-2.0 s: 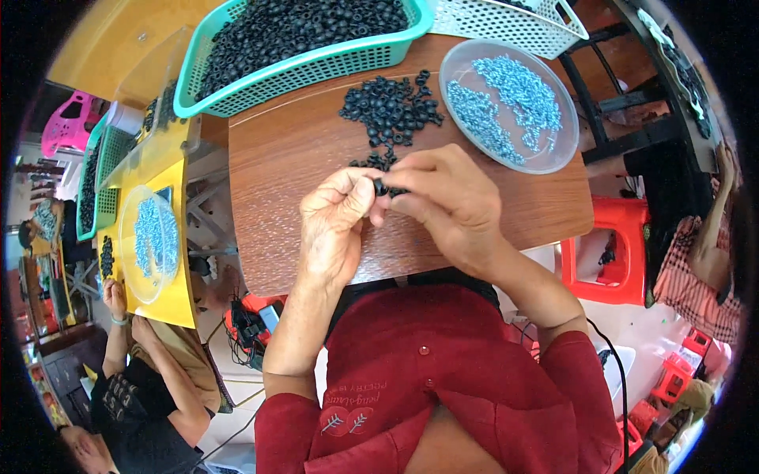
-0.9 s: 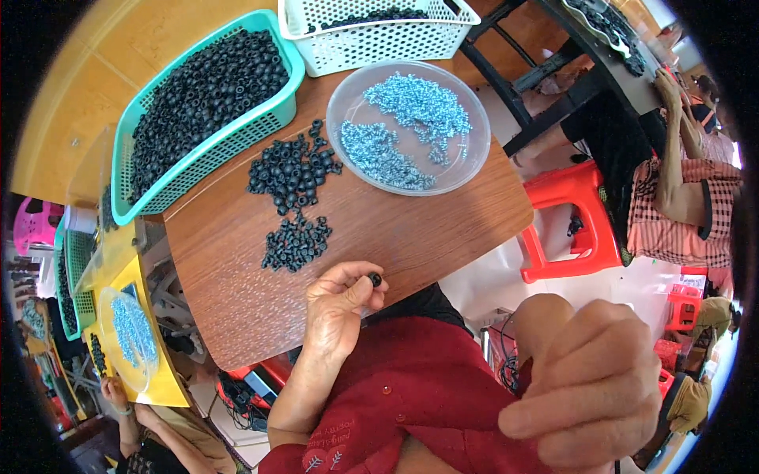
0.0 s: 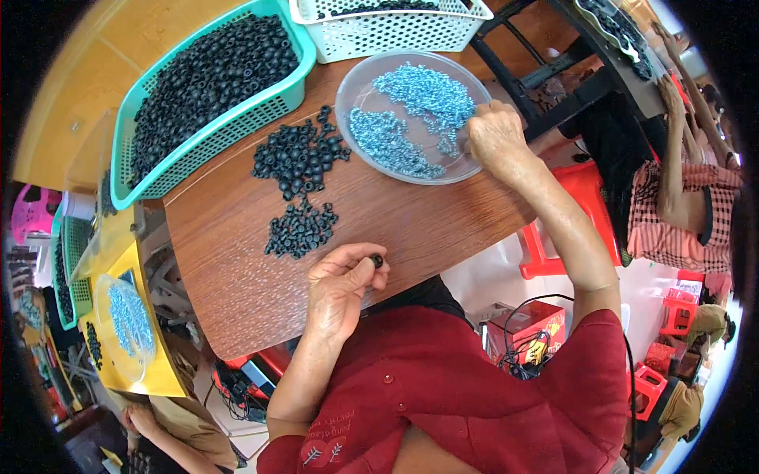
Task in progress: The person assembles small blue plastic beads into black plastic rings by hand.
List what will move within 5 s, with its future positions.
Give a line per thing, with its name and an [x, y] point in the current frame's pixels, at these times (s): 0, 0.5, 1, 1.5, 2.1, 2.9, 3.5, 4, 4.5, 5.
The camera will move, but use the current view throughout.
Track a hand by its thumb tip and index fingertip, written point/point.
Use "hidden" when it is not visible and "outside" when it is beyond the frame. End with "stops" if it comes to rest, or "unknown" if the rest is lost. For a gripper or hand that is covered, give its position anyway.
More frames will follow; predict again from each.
round black plastic cap: [376, 261] [372, 261] [373, 260] [374, 260] [377, 257] [339, 246] [334, 256] [337, 264] [344, 276] [334, 283]
small blue bead: hidden hidden hidden hidden hidden hidden [342, 253] [340, 264] [337, 274] [335, 283]
left hand: [368, 263]/[376, 250] [365, 265]/[373, 252] [365, 263]/[374, 251] [367, 263]/[375, 251] [372, 261]/[381, 250] [344, 255]/[336, 240] [329, 264]/[333, 246] [338, 274]/[330, 256] [347, 284]/[340, 266] [329, 293]/[331, 276]
right hand: [474, 142]/[475, 136] [481, 131]/[477, 127] [470, 142]/[469, 143] [464, 136]/[470, 139] [475, 143]/[473, 141] [362, 259]/[357, 252] [356, 260]/[354, 250] [351, 266]/[347, 255] [349, 280]/[356, 269] [341, 210]/[335, 202]

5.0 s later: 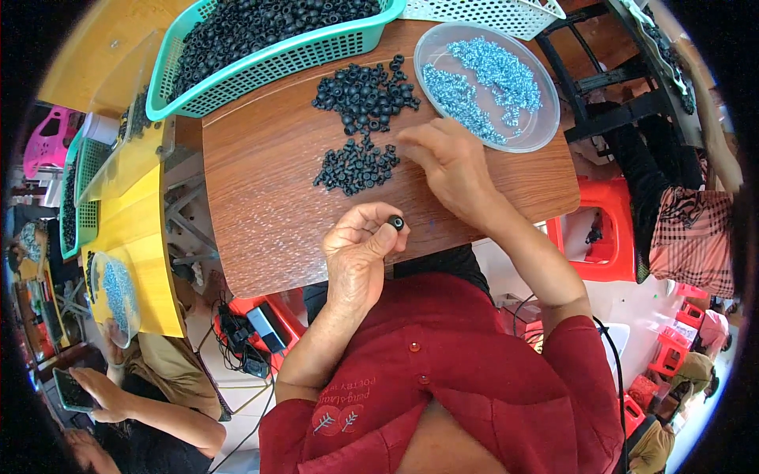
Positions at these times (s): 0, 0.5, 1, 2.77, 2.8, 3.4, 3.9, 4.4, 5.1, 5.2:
round black plastic cap: [396, 222] [400, 218] [399, 215] [409, 207] [409, 207] [416, 203] [428, 199] [428, 209] stops
small black plastic ring: hidden hidden hidden [414, 205] [414, 205] [423, 199] [431, 194] [430, 206] hidden hidden
left hand: [391, 230]/[392, 215] [395, 224]/[395, 210] [393, 221]/[394, 207] [406, 212]/[406, 197] [406, 210]/[407, 196] [410, 201]/[411, 195] [413, 202]/[426, 204] [419, 213]/[427, 213] [425, 217]/[429, 211] [427, 216]/[432, 212]
right hand: [411, 152]/[407, 143] [404, 150]/[386, 142] [396, 149]/[387, 143] [430, 212]/[422, 200] [430, 212]/[422, 200] [427, 222]/[430, 191] [433, 213]/[437, 182] [435, 229]/[438, 201] stops

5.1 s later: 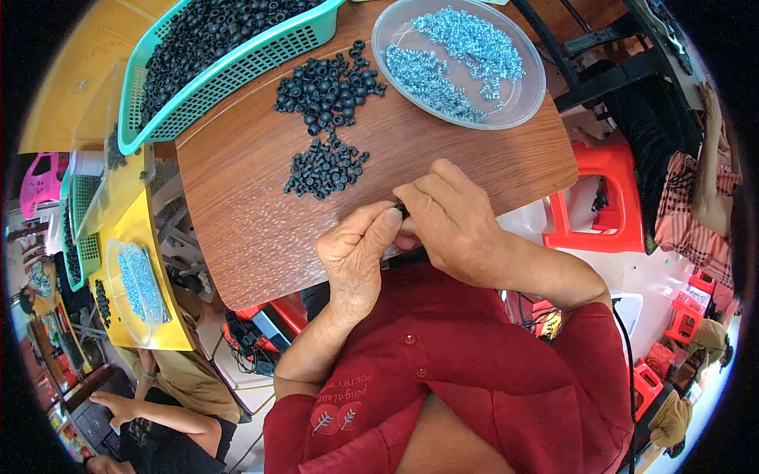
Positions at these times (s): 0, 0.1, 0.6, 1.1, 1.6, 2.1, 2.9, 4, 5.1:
round black plastic cap: hidden hidden hidden hidden hidden [295, 184] [322, 270] [378, 261] [393, 231]
left hand: [393, 217]/[400, 208] [395, 216]/[403, 208] [396, 210]/[407, 210] [299, 135]/[290, 133] [303, 125]/[295, 135] [283, 190]/[288, 166] [323, 284]/[317, 260] [375, 264]/[377, 249] [389, 232]/[392, 226]
right hand: [408, 233]/[406, 200] [412, 230]/[408, 199] [418, 220]/[413, 198] outside outside [338, 176]/[323, 158] [343, 283]/[319, 285] [401, 263]/[391, 261] [498, 108]/[505, 101]

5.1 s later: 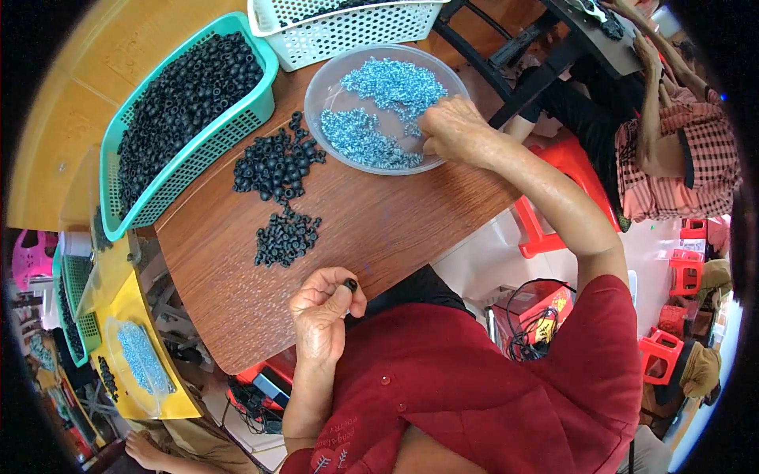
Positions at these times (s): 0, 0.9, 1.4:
small blue bead: hidden [414, 130] [339, 235]
left hand: [345, 286]/[349, 280] [340, 285]/[346, 276] [334, 251]/[325, 234]
right hand: [431, 145]/[436, 137] [423, 135]/[419, 133] [344, 229]/[339, 225]

